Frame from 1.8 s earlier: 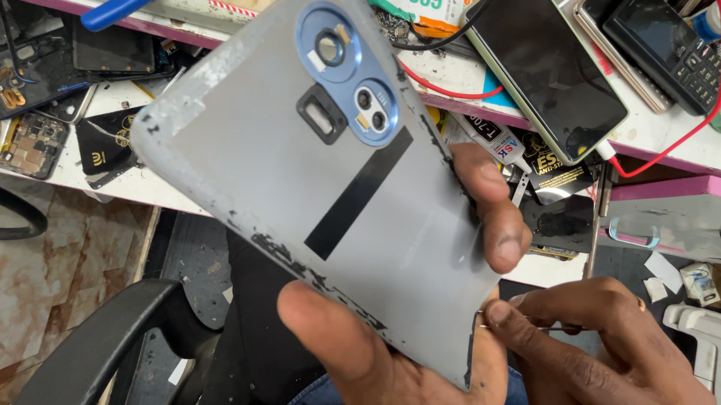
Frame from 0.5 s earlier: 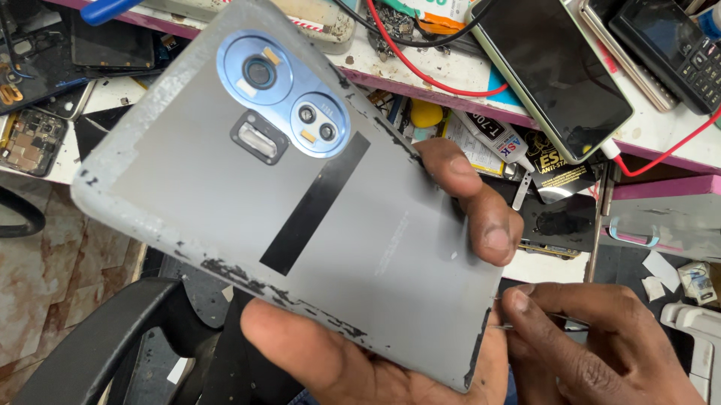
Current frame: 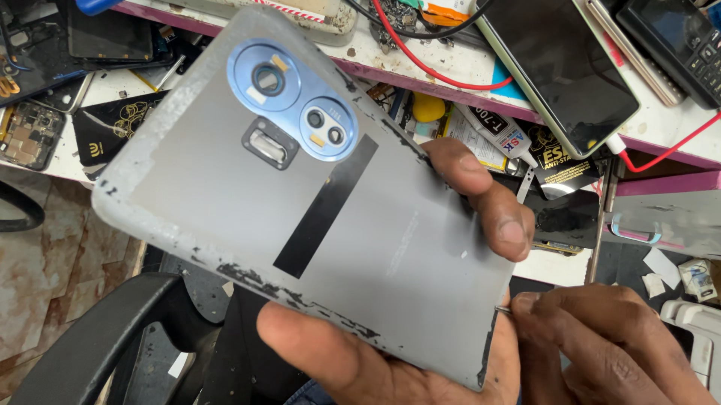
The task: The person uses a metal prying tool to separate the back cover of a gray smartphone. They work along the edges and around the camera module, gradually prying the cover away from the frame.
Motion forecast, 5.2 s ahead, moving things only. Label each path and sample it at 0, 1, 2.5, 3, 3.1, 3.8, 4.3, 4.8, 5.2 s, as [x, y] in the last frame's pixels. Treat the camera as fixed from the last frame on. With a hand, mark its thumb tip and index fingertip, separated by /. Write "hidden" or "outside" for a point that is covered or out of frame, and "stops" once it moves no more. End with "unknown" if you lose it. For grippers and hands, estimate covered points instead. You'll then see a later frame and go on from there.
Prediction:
gray smartphone back cover: [318, 202] [322, 181] [306, 184] [303, 184] [306, 184] [312, 182] [314, 184] [308, 188] [303, 192]
metal tweezers: [507, 311] [532, 320] [516, 310] [517, 315] [527, 324] [510, 310] [518, 324] [511, 319] [510, 321]
left hand: [240, 317]/[359, 158] [232, 302]/[393, 150] [221, 312]/[386, 147] [216, 316]/[408, 173] [212, 313]/[395, 163] [223, 297]/[387, 147] [224, 291]/[383, 145] [211, 300]/[370, 146] [211, 305]/[356, 145]
right hand: [504, 329]/[528, 305] [508, 313]/[535, 294] [526, 322]/[535, 298] [522, 317]/[527, 298] [514, 328]/[551, 299] [521, 307]/[517, 286] [505, 325]/[530, 291] [512, 335]/[522, 302] [512, 325]/[532, 304]

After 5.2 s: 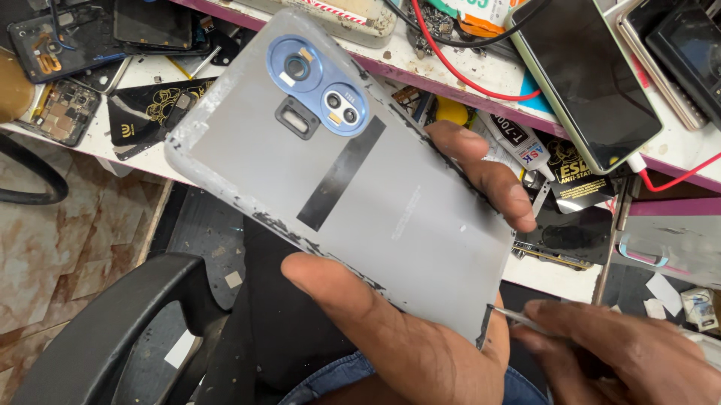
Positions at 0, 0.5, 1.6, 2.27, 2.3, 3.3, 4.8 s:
gray smartphone back cover: [349, 177] [346, 174] [354, 169] [372, 153] [374, 153] [409, 140] [409, 148]
metal tweezers: [525, 321] [517, 312] hidden [495, 306] [494, 306] [501, 306] [558, 324]
left hand: [261, 274]/[398, 137] [268, 273]/[381, 125] [275, 266]/[400, 131] [293, 235]/[466, 161] [294, 236]/[461, 156] [383, 179]/[487, 122] [381, 175]/[477, 112]
right hand: [526, 325]/[547, 305] [527, 329]/[538, 307] [512, 342]/[531, 326] [526, 322]/[523, 299] [524, 322]/[523, 300] [524, 321]/[531, 299] [546, 320]/[562, 299]

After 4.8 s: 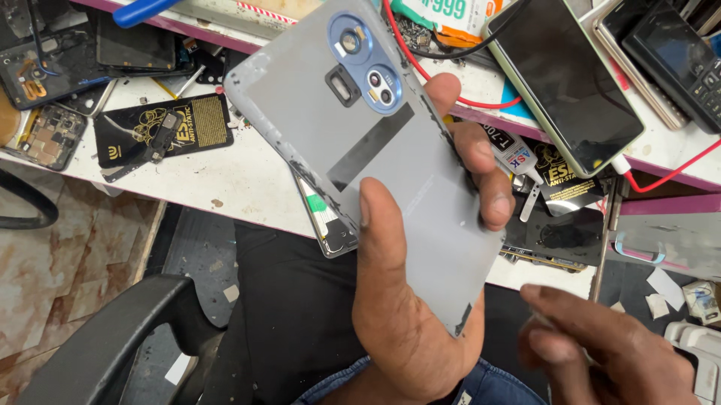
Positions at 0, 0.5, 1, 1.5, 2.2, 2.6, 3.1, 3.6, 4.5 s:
gray smartphone back cover: [377, 158] [306, 127] [289, 111] [330, 110] [339, 113] [331, 121] [339, 131] [379, 181] [425, 192]
metal tweezers: [545, 322] hidden hidden hidden hidden hidden [541, 277] [481, 319] [528, 337]
left hand: [347, 186]/[444, 119] [273, 157]/[369, 97] [262, 122]/[353, 80] [317, 106]/[384, 75] [329, 106]/[392, 77] [320, 103]/[385, 77] [231, 135]/[382, 102] [282, 199]/[420, 107] [318, 194]/[470, 145]
right hand: [533, 319]/[548, 297] [509, 270]/[505, 262] [499, 229]/[495, 226] [497, 235]/[496, 232] [482, 213]/[484, 212] [474, 207]/[471, 188] [499, 260]/[491, 235] [495, 320]/[497, 300] [498, 359]/[501, 348]

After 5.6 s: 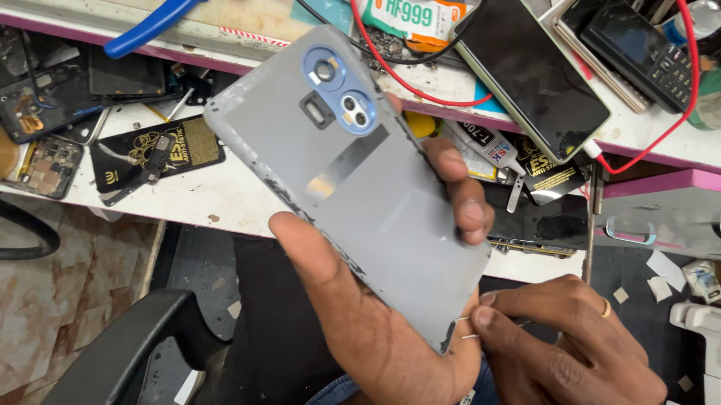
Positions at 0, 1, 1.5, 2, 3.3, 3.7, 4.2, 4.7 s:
gray smartphone back cover: [360, 186] [341, 201] [363, 189] [324, 206] [315, 212] [314, 199] stops
metal tweezers: [496, 326] [497, 330] [490, 339] [477, 336] [474, 324] [475, 321] [487, 322] [491, 327]
left hand: [262, 239]/[376, 120] [248, 261]/[352, 125] [264, 254]/[390, 141] [228, 284]/[339, 123] [231, 298]/[335, 148] [225, 305]/[352, 143] [233, 301]/[348, 145] [231, 296]/[344, 143]
right hand: [481, 326]/[477, 313] [489, 342]/[485, 311] [479, 339]/[482, 319] [485, 349]/[483, 318] [485, 327]/[491, 316] [502, 324]/[498, 312] [511, 319]/[497, 292] [509, 325]/[499, 303]

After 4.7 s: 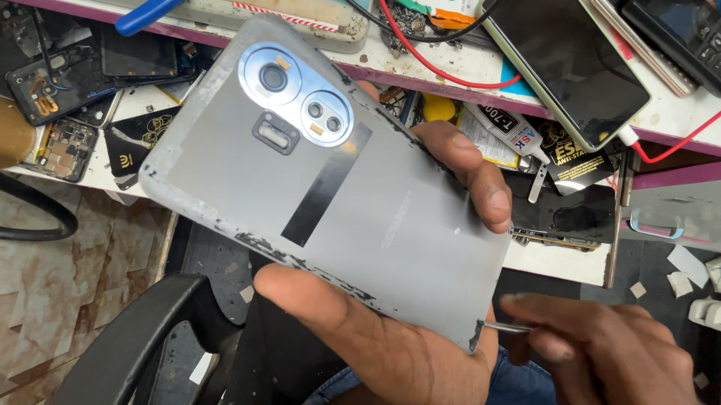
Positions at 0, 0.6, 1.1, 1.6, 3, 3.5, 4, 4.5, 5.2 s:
gray smartphone back cover: [332, 188] [328, 192] [328, 195] [326, 189] [340, 177] [364, 170] [349, 169] stops
metal tweezers: [513, 327] [509, 332] [516, 335] [527, 336] [510, 334] [517, 330] [507, 339] [508, 329] [508, 331]
left hand: [246, 290]/[368, 129] [238, 293]/[369, 131] [230, 295]/[370, 136] [239, 284]/[370, 133] [247, 271]/[440, 157] [276, 263]/[478, 187] [254, 258]/[452, 157] [264, 267]/[444, 158] [262, 256]/[413, 144]
right hand: [532, 327]/[522, 304] [525, 345]/[519, 312] [522, 335]/[522, 307] [522, 354]/[523, 302] [517, 342]/[516, 314] [518, 348]/[522, 316] [512, 350]/[517, 321] [528, 335]/[534, 311] [521, 334]/[515, 303]

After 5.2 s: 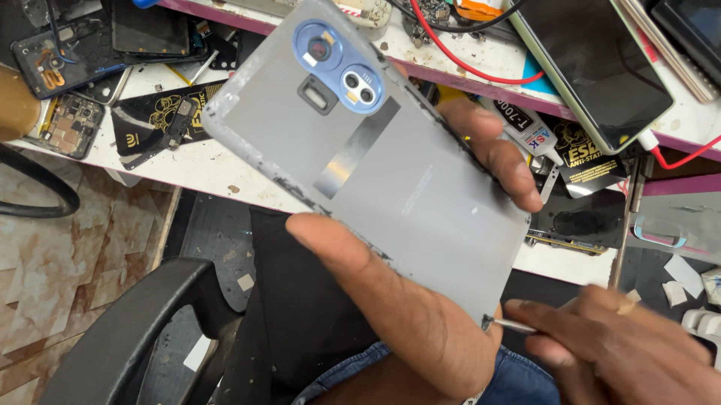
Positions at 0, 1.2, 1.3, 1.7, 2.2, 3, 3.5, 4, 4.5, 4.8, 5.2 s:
gray smartphone back cover: [370, 155] [374, 151] [384, 145] [413, 147] [404, 147] [406, 133] [401, 134] [393, 142] [395, 141] [404, 146] [415, 148]
metal tweezers: [516, 326] [509, 315] [508, 323] [512, 316] [512, 318] [483, 314] [491, 327] [508, 335] [492, 317] [489, 324] [491, 333]
left hand: [282, 238]/[440, 130] [289, 238]/[458, 134] [295, 223]/[467, 133] [316, 181]/[505, 162] [308, 190]/[478, 135] [302, 199]/[486, 128] [295, 214]/[470, 116] [304, 235]/[478, 139] [306, 216]/[482, 138] [317, 218]/[485, 150] [318, 214]/[477, 129]
right hand: [529, 330]/[524, 299] [528, 328]/[522, 296] [521, 336]/[521, 304] [528, 323]/[528, 294] [519, 316]/[530, 307] [511, 327]/[521, 312] [514, 341]/[512, 304] [527, 325]/[529, 307] [503, 321]/[522, 301] [499, 331]/[522, 309] [499, 338]/[509, 308]

